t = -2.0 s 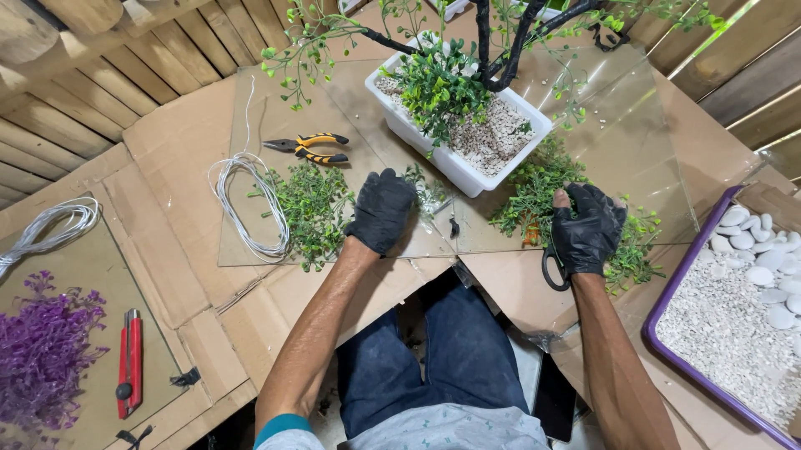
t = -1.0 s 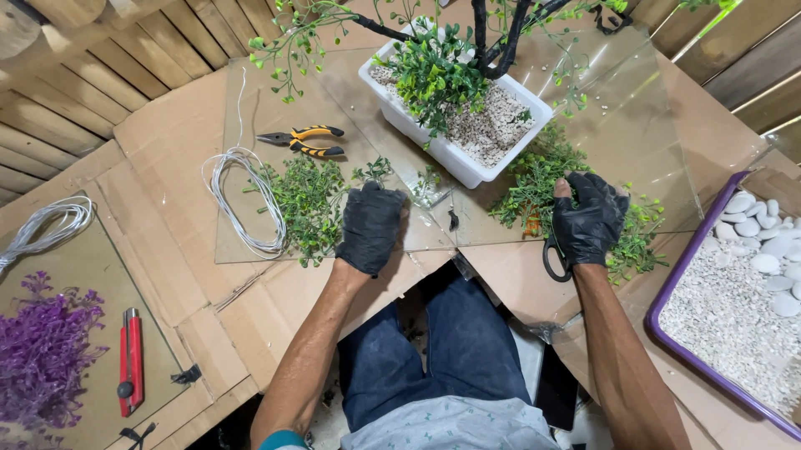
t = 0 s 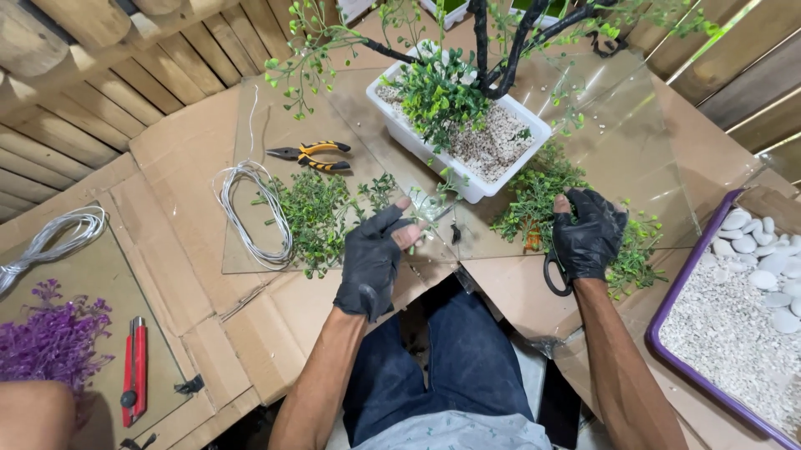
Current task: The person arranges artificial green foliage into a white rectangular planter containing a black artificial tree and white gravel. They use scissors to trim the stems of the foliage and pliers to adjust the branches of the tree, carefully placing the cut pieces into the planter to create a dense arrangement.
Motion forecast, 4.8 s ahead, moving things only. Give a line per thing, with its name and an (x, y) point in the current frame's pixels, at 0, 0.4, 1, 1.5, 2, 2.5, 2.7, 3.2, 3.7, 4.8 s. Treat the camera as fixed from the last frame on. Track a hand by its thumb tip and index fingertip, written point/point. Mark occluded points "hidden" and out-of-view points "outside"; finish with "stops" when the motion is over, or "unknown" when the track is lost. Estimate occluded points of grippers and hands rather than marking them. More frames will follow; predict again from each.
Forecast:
light green round-leaf sprig: (429, 204) (461, 197) (502, 224) (510, 240) (539, 248) (534, 246) (538, 250) (548, 244) (555, 242) (558, 196)
left hand: (421, 227)/(406, 198) (456, 252)/(432, 197) (491, 256)/(469, 206) (501, 261)/(487, 216) (503, 277)/(511, 258) (502, 273)/(511, 288) (500, 265)/(507, 294) (494, 255)/(504, 276) (488, 234)/(488, 264) (483, 164)/(487, 178)
right hand: (556, 197)/(570, 195) (556, 203)/(566, 192) (506, 266)/(506, 242) (499, 271)/(495, 259) (521, 268)/(516, 268) (508, 265)/(514, 284) (502, 271)/(524, 305) (512, 260)/(517, 260) (509, 249)/(506, 234) (494, 171)/(505, 166)

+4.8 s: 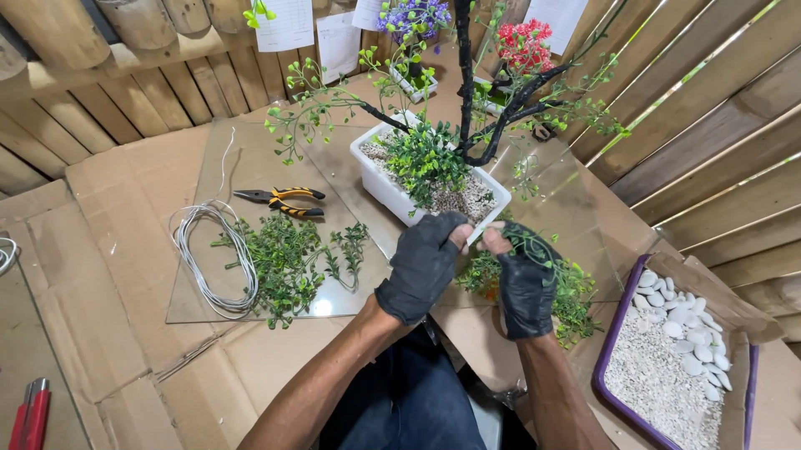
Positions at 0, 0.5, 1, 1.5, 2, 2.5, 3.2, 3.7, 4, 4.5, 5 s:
light green round-leaf sprig: (531, 250) (512, 215) (511, 216) (507, 215) (501, 211) (486, 206) (479, 203) (502, 213) (493, 210) (487, 209) (482, 206)
left hand: (470, 218)/(470, 231) (473, 173)/(476, 150) (472, 175)/(474, 155) (471, 176)/(475, 154) (471, 176)/(475, 153) (466, 180)/(472, 147) (469, 176)/(475, 150) (469, 174)/(474, 146) (465, 169)/(470, 156) (468, 170)/(471, 158) (468, 177)/(468, 152)
right hand: (478, 225)/(486, 221) (480, 178)/(491, 174) (479, 178)/(493, 174) (480, 176)/(490, 170) (474, 177)/(488, 172) (475, 174)/(487, 170) (476, 174)/(489, 169) (479, 178)/(492, 171) (478, 179)/(491, 175) (473, 181)/(489, 173) (473, 175)/(484, 171)

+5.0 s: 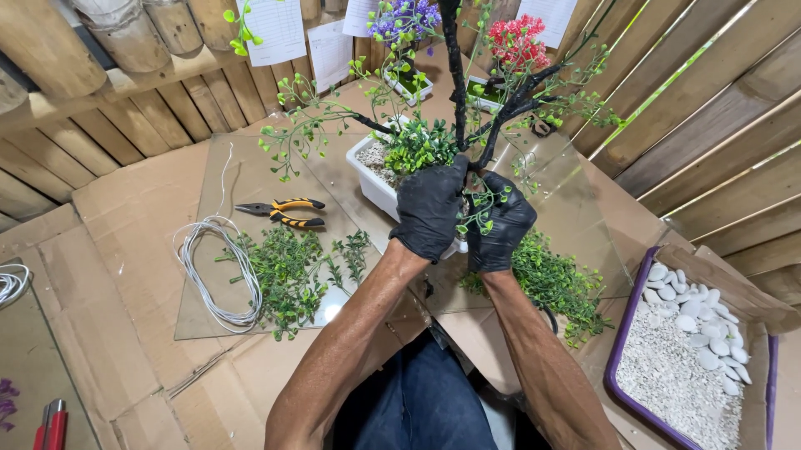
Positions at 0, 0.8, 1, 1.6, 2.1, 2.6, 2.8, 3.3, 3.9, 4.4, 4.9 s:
light green round-leaf sprig: (481, 209) (483, 220) (473, 218) (474, 211) (483, 206) (516, 185) (519, 188) (498, 207) (481, 207) (505, 205) (483, 221)
left hand: (465, 180)/(464, 154) (463, 184)/(465, 154) (451, 193)/(458, 162) (452, 179)/(450, 160) (458, 170)/(459, 158) (459, 170)/(465, 162) (459, 172)/(466, 164) (462, 176)/(469, 162) (461, 184)/(458, 166) (462, 182)/(462, 164) (456, 197)/(454, 174)
right hand: (469, 178)/(480, 174) (469, 182)/(480, 170) (486, 209)/(493, 184) (479, 209)/(490, 180) (475, 190)/(483, 171) (471, 176)/(470, 189) (466, 175)/(468, 193) (474, 179)/(485, 170) (478, 177)/(482, 171) (477, 178)/(485, 168) (517, 216)/(527, 200)

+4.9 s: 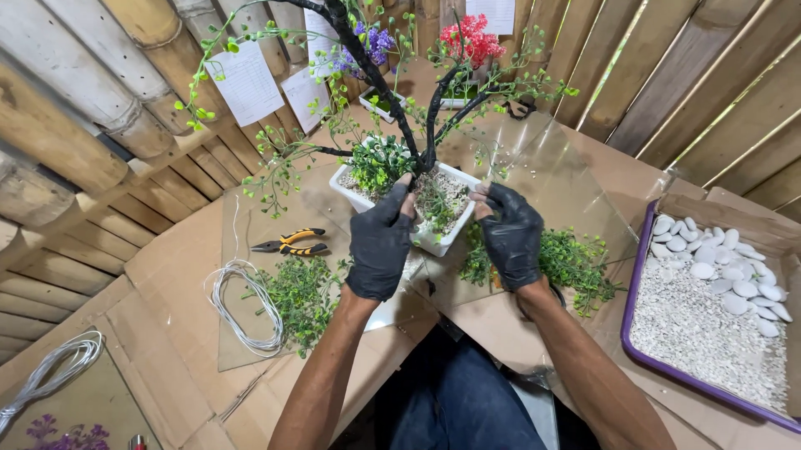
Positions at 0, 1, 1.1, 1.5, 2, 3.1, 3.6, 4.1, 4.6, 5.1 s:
bunch of green foliage: (551, 256) (551, 256) (551, 256) (551, 256) (551, 256) (528, 245) (534, 253) stops
left hand: (414, 198)/(408, 178) (410, 250)/(398, 225) (404, 254)/(390, 231) (369, 319)/(369, 310) (359, 337)/(356, 326) (360, 343)/(355, 330) (361, 342)/(356, 328) (359, 343)/(356, 329) (509, 342)/(508, 309) (525, 277)/(496, 231)
right hand: (477, 202)/(481, 186) (540, 258)/(539, 248) (543, 261)/(542, 251) (576, 276)/(568, 271) (545, 291)/(552, 286) (570, 245)/(570, 245) (504, 298)/(512, 275) (588, 248)/(575, 226) (558, 223)/(557, 222) (572, 224)/(578, 213)

